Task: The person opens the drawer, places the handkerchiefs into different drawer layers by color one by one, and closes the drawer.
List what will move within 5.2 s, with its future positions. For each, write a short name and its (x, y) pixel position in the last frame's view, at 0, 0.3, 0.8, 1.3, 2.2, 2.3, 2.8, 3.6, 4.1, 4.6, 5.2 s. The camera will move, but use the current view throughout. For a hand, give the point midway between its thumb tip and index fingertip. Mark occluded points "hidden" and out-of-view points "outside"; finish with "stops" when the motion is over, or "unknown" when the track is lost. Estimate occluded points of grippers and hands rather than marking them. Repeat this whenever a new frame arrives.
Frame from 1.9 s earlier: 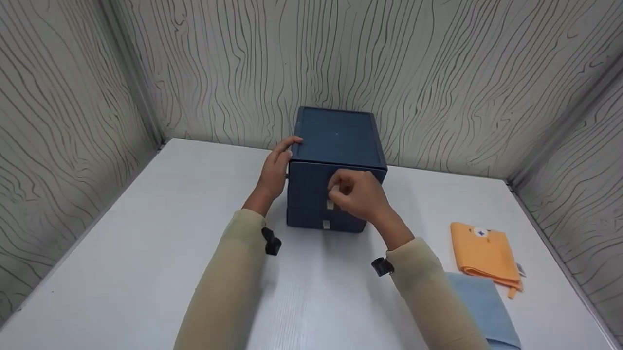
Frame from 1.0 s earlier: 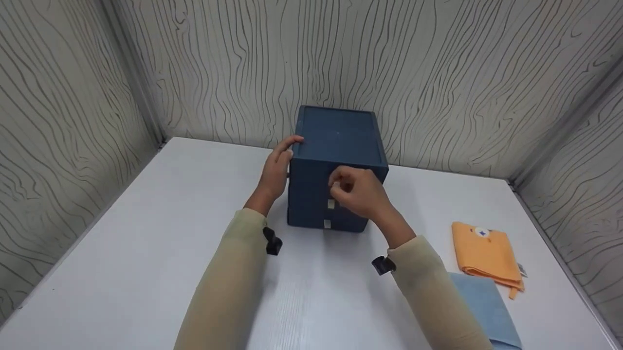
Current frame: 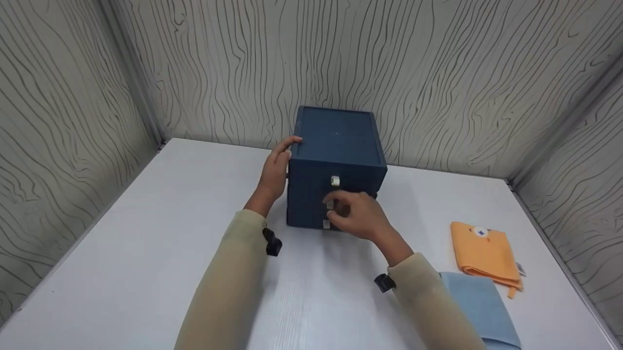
right hand: (334, 218) (333, 218) (332, 218) (334, 217) (334, 218) (334, 218) (334, 220) (334, 221) (334, 223) (333, 228) (333, 233)

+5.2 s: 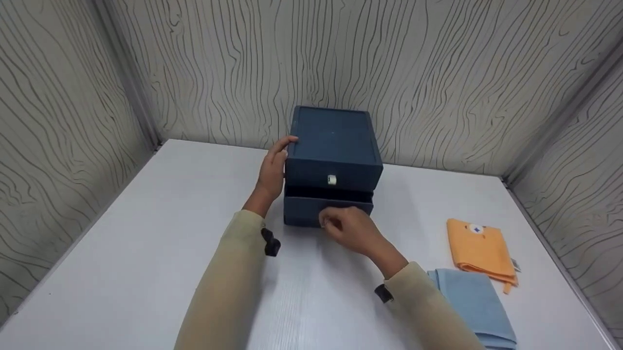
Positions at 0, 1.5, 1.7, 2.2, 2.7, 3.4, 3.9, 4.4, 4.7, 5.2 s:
dark blue middle drawer: (326, 204) (328, 210) (327, 211) (328, 214) (328, 218) (328, 223) (329, 225) (329, 229) stops
right hand: (331, 231) (328, 248) (329, 249) (329, 256) (329, 262) (330, 271) (329, 276) (328, 286) (330, 292) (364, 292)

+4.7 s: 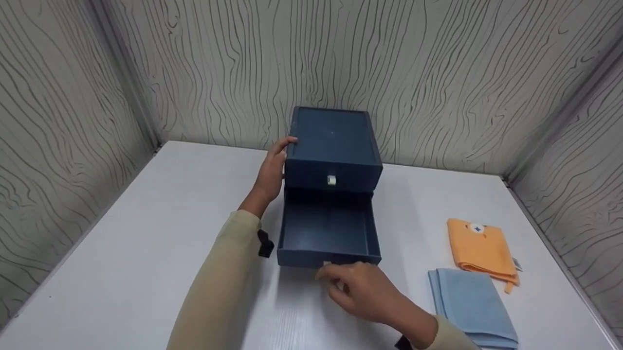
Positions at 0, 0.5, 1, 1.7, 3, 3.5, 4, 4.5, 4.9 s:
orange handkerchief: (482, 250) (482, 250) (482, 250) (482, 250) (478, 248) (478, 248) (479, 247) (479, 241) (471, 234)
right hand: (331, 293) (365, 293) (416, 252) (453, 242) (455, 261) (463, 256) (469, 259) (487, 246) (488, 238)

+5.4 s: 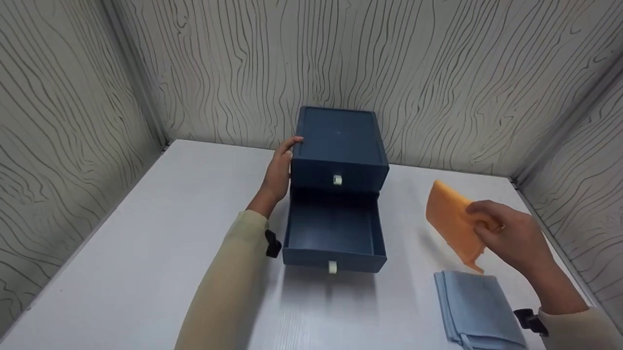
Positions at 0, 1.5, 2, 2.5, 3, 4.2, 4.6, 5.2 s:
orange handkerchief: (458, 223) (370, 196) (347, 201) (334, 201) (325, 212) stops
right hand: (482, 227) (403, 205) (371, 208) (348, 214) (340, 227) (340, 223) (337, 219) (334, 222)

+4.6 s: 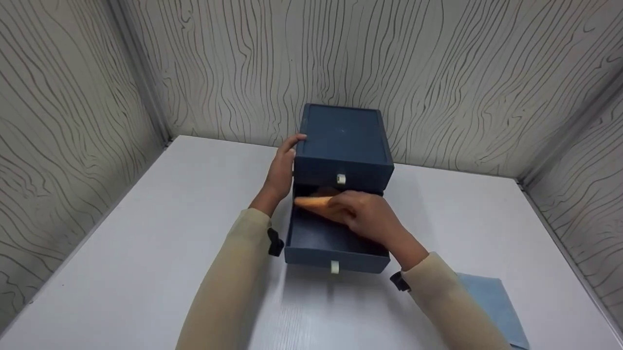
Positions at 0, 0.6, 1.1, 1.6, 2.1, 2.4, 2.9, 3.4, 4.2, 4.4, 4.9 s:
orange handkerchief: (328, 206) (327, 207) (327, 209) (327, 211) (327, 214) (327, 216) stops
right hand: (340, 219) (337, 222) (335, 231) (335, 234) (333, 239) (330, 243) (336, 238) (344, 246) (337, 285) (336, 290) (334, 295)

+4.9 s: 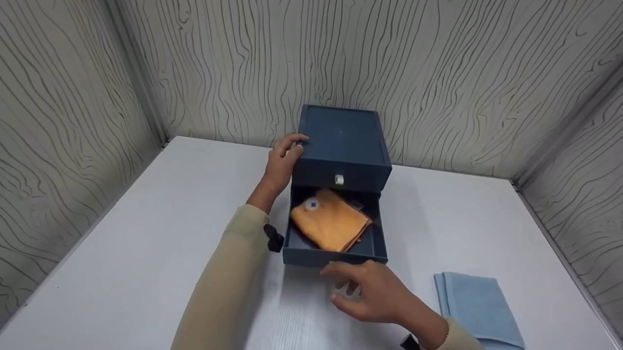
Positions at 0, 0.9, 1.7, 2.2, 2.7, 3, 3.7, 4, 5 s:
dark blue middle drawer: (333, 254) (334, 255) (337, 253) (337, 252) (336, 247) (335, 242) (336, 231) (337, 221) (337, 205)
right hand: (333, 295) (331, 292) (333, 284) (335, 282) (334, 276) (333, 272) (333, 260) (334, 251) (336, 237)

